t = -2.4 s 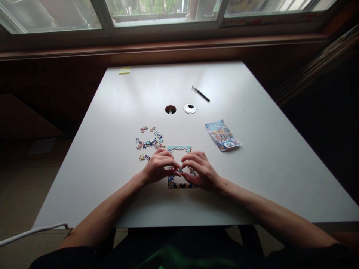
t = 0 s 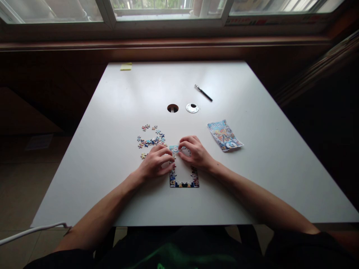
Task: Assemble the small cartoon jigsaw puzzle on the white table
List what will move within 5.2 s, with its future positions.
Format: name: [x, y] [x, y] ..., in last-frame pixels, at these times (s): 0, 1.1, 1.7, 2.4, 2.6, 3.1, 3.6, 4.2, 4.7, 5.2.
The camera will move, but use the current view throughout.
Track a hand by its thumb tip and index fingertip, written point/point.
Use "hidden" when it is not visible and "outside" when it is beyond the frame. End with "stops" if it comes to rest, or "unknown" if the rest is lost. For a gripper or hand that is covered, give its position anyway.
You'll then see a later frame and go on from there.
right hand: [181, 152]/[179, 150] [181, 152]/[180, 151] [180, 152]/[178, 152] [181, 152]/[178, 152] [181, 152]/[177, 152] [180, 153]/[178, 152] [186, 147]/[184, 148] [190, 144]/[189, 145] stops

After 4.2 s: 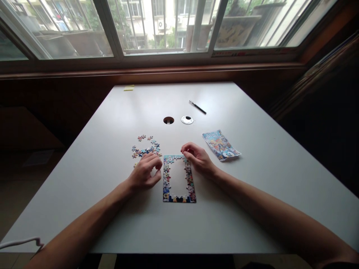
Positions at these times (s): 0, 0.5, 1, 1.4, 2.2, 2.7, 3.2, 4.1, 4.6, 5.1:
left hand: [158, 170]/[157, 172] [144, 153]/[147, 146] [141, 150]/[145, 147] [140, 149]/[144, 143] [142, 152]/[148, 138] [143, 154]/[150, 141] [141, 156]/[149, 139] [141, 156]/[150, 142] stops

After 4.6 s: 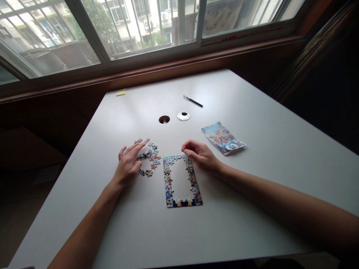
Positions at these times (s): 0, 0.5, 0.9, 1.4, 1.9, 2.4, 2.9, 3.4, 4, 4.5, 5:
left hand: [138, 161]/[146, 145] [139, 162]/[147, 145] [139, 161]/[147, 145] [139, 161]/[146, 145] [139, 161]/[146, 145] [139, 160]/[143, 147] [141, 158]/[144, 151] [138, 155]/[142, 150] [139, 155]/[141, 150] [142, 156]/[143, 153] [139, 155]/[139, 156]

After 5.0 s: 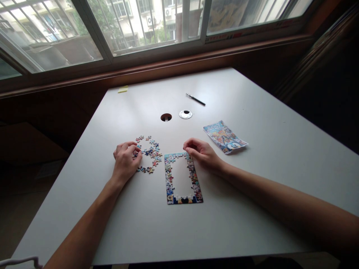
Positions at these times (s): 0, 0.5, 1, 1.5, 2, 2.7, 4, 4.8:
left hand: [140, 152]/[141, 152] [140, 152]/[139, 152] [147, 153]/[144, 146] [148, 155]/[145, 149] [149, 156]/[143, 151] [151, 158]/[145, 154] [153, 160]/[154, 154] [159, 165]/[152, 163]

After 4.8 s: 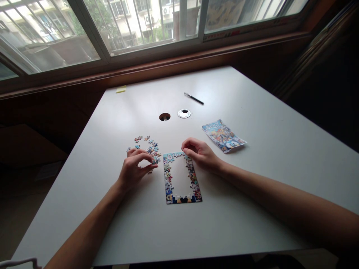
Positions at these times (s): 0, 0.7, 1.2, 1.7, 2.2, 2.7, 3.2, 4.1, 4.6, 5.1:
blue multicolored jigsaw piece: [155, 162] [160, 166] [167, 168] [170, 169] [171, 169] [177, 160] [180, 156] stops
left hand: [157, 165]/[150, 164] [160, 168]/[156, 166] [167, 171]/[162, 170] [170, 174]/[163, 173] [171, 175]/[164, 172] [169, 173]/[166, 171] stops
right hand: [184, 150]/[183, 152] [181, 158]/[180, 159] [178, 167]/[178, 166] [176, 168]/[177, 169] [176, 170]/[177, 170] [179, 161]/[180, 163] [183, 155]/[182, 156] stops

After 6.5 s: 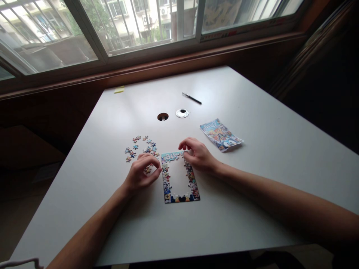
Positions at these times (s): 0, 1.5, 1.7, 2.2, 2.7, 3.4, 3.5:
left hand: [160, 169]/[159, 170] [141, 155]/[144, 146] [143, 155]/[146, 148] [147, 154]/[151, 144] [147, 154]/[151, 144] [138, 151]/[139, 151] [138, 151]/[139, 149]

